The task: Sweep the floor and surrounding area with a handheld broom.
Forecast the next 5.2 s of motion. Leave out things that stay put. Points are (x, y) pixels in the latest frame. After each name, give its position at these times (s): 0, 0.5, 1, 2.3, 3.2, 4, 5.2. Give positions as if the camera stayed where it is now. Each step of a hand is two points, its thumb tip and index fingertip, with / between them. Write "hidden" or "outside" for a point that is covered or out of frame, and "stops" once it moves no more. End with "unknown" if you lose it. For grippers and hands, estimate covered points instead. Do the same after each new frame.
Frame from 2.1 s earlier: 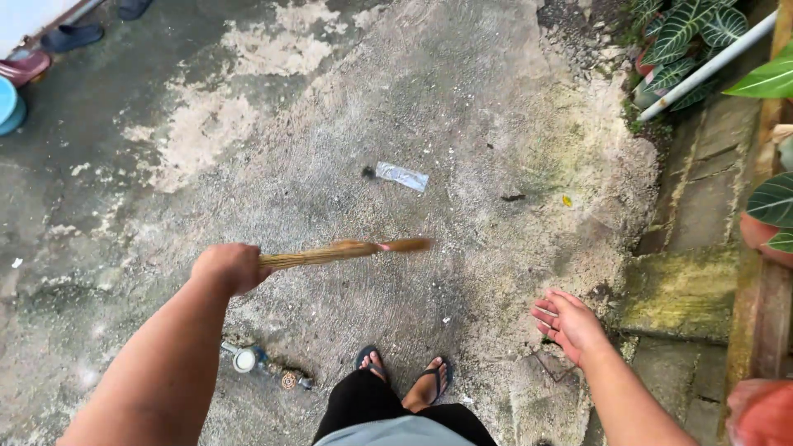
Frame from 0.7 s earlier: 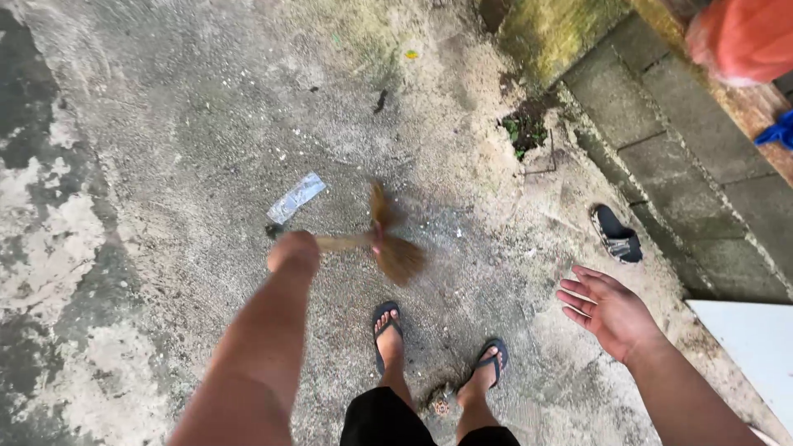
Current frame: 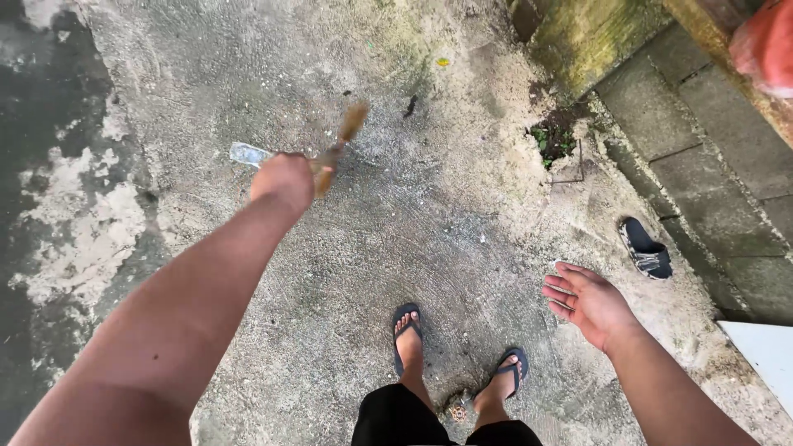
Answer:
straw hand broom: (322, 164) (528, 238) (385, 173) (661, 244) (549, 191) (564, 141) (459, 103)
left hand: (299, 184)/(293, 181) (466, 244)/(457, 236) (357, 202)/(353, 192) (486, 107)/(461, 97) (389, 91)/(374, 92) (265, 37)/(276, 45) (200, 22)/(221, 32)
right hand: (564, 270)/(555, 265) (611, 310)/(600, 304) (612, 340)/(604, 334) (684, 260)/(662, 262) (542, 214)/(549, 218) (578, 148)/(582, 159) (472, 114)/(482, 125)

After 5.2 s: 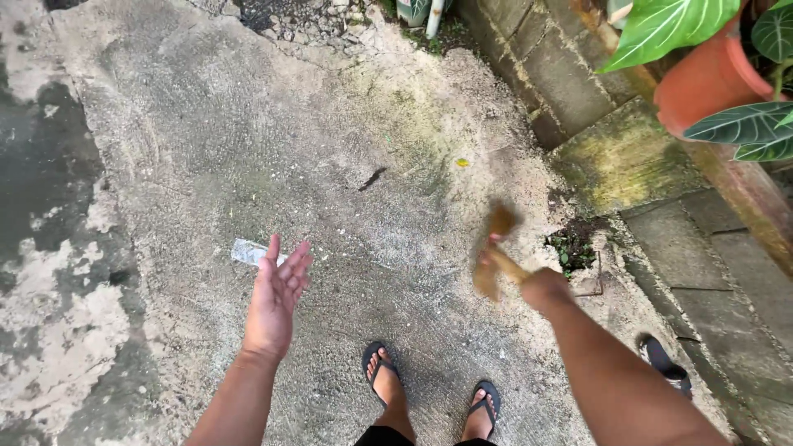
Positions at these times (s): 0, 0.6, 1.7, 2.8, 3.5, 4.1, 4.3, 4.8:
straw hand broom: (509, 265) (507, 211) (469, 122) (269, 408) outside (355, 437) (347, 321) (284, 175)
clear plastic wrapper: (254, 254) (254, 254) (254, 254) (254, 254) (254, 254) (254, 254) (254, 254) (183, 200)
left hand: (260, 256)/(273, 235) (257, 201)/(285, 179) (100, 237)/(111, 150) (319, 356)/(329, 350) outside outside outside (361, 433)/(352, 419)
right hand: (525, 283)/(535, 294) (555, 239)/(566, 244) (542, 131)/(549, 132) (350, 402)/(344, 403) outside (380, 399)/(382, 393) (348, 294)/(354, 294) (310, 153)/(314, 153)

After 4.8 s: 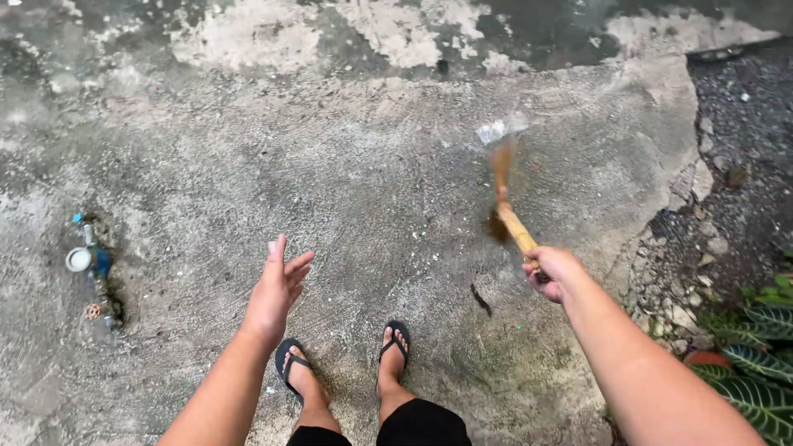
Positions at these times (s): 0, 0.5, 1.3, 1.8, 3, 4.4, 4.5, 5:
straw hand broom: (513, 224) (447, 253) (502, 300) (619, 288) (594, 344) (477, 180) (512, 180) (492, 158)
clear plastic wrapper: (501, 129) (490, 102) stops
left hand: (271, 246)/(281, 237) (281, 238)/(305, 221) (436, 178)/(457, 161) (455, 216)/(471, 201) (483, 198)/(495, 189) (215, 58)/(263, 64) (232, 59)/(278, 65) (344, 34)/(378, 45)
right hand: (531, 254)/(530, 257) (481, 288)/(478, 284) (555, 339)/(546, 323) (650, 373)/(652, 349) (620, 398)/(628, 387) (470, 225)/(474, 225) (493, 224)/(501, 225) (505, 223)/(495, 230)

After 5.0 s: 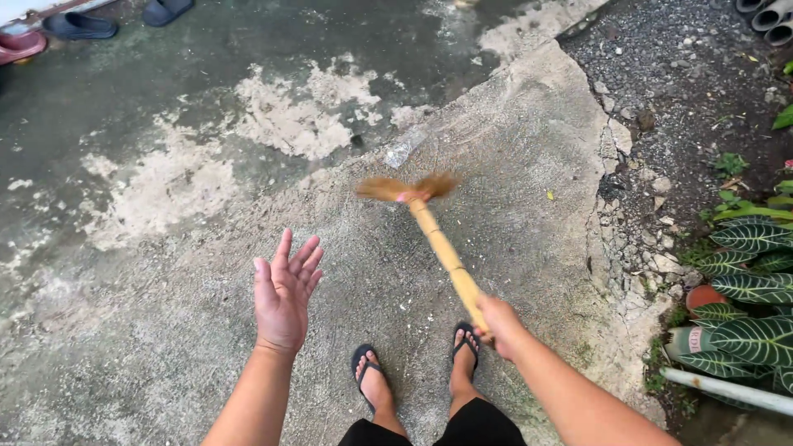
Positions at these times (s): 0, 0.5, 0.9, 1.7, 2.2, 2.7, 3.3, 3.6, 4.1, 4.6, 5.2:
straw hand broom: (439, 243) (458, 264) (624, 240) (676, 264) (622, 304) (695, 238) (420, 151) (305, 207) (350, 161) (475, 138) (425, 98)
clear plastic wrapper: (405, 146) (405, 146) (405, 146) (405, 146) (405, 146) (405, 146) (405, 146) (405, 146) (405, 146) (484, 125) (511, 184)
left hand: (256, 258)/(290, 230) (350, 251)/(367, 229) (446, 220)/(452, 208) (518, 180)/(513, 176) (552, 174)/(545, 171) (524, 174)/(517, 170) (352, 117)/(366, 104) (220, 117)/(244, 111) (165, 146)/(199, 141) (221, 95)/(253, 95) (446, 130)/(449, 156)
right hand: (477, 300)/(471, 308) (483, 269)/(481, 277) (629, 272)/(628, 278) (663, 298)/(663, 296) (677, 318)/(665, 322) (687, 273)/(689, 276) (460, 194)/(452, 187) (337, 228)/(337, 226) (386, 167)/(383, 174) (486, 158)/(484, 162) (444, 152)/(444, 150)

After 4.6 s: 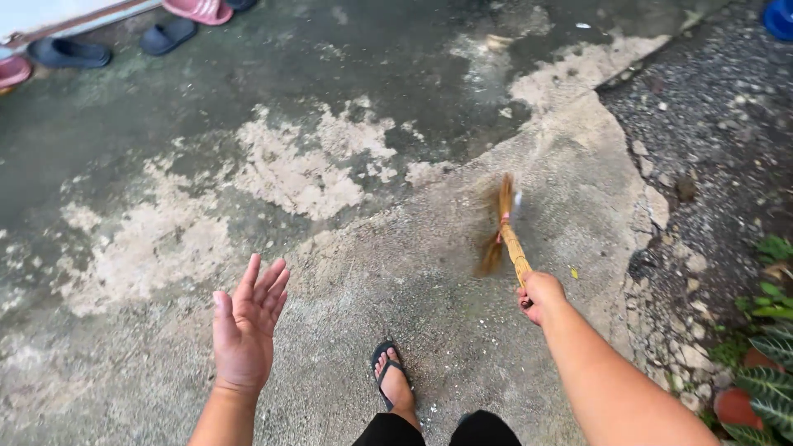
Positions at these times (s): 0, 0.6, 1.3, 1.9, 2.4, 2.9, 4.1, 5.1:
straw hand broom: (513, 248) (467, 236) (432, 341) (617, 322) (474, 328) (577, 368) (425, 275) (761, 327)
clear plastic wrapper: (515, 198) (599, 266) (691, 340) stops
left hand: (215, 290)/(258, 256) (491, 284)/(490, 305) (453, 375)/(441, 380) (594, 370)/(576, 357) (465, 365)/(445, 357) (587, 406)/(571, 404) (412, 313)/(403, 320) (733, 346)/(713, 332)
right hand: (525, 275)/(521, 277) (486, 309)/(484, 299) (732, 375)/(718, 368) (769, 406)/(753, 399) outside outside outside outside

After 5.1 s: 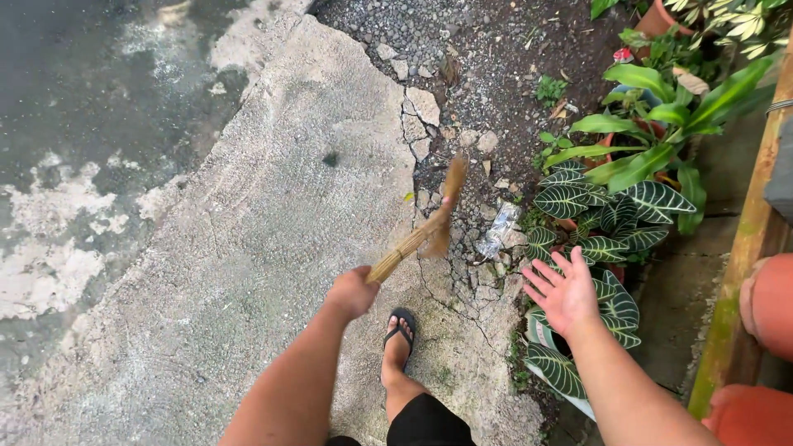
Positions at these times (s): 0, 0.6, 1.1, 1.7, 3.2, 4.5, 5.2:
straw hand broom: (410, 244) (249, 231) (407, 233) (271, 164) (260, 108) (292, 88) (174, 151)
left hand: (375, 284)/(370, 272) (241, 285)/(229, 274) (401, 263)/(392, 260) (196, 214)/(191, 200) (195, 131)/(196, 125) (219, 113)/(223, 106) (172, 168)/(159, 184)
right hand: (579, 248)/(555, 253) (580, 232)/(554, 239) (649, 251)/(608, 252) (661, 224)/(610, 222) (564, 148)/(537, 167) (542, 145)/(512, 165) (519, 149)/(495, 169)

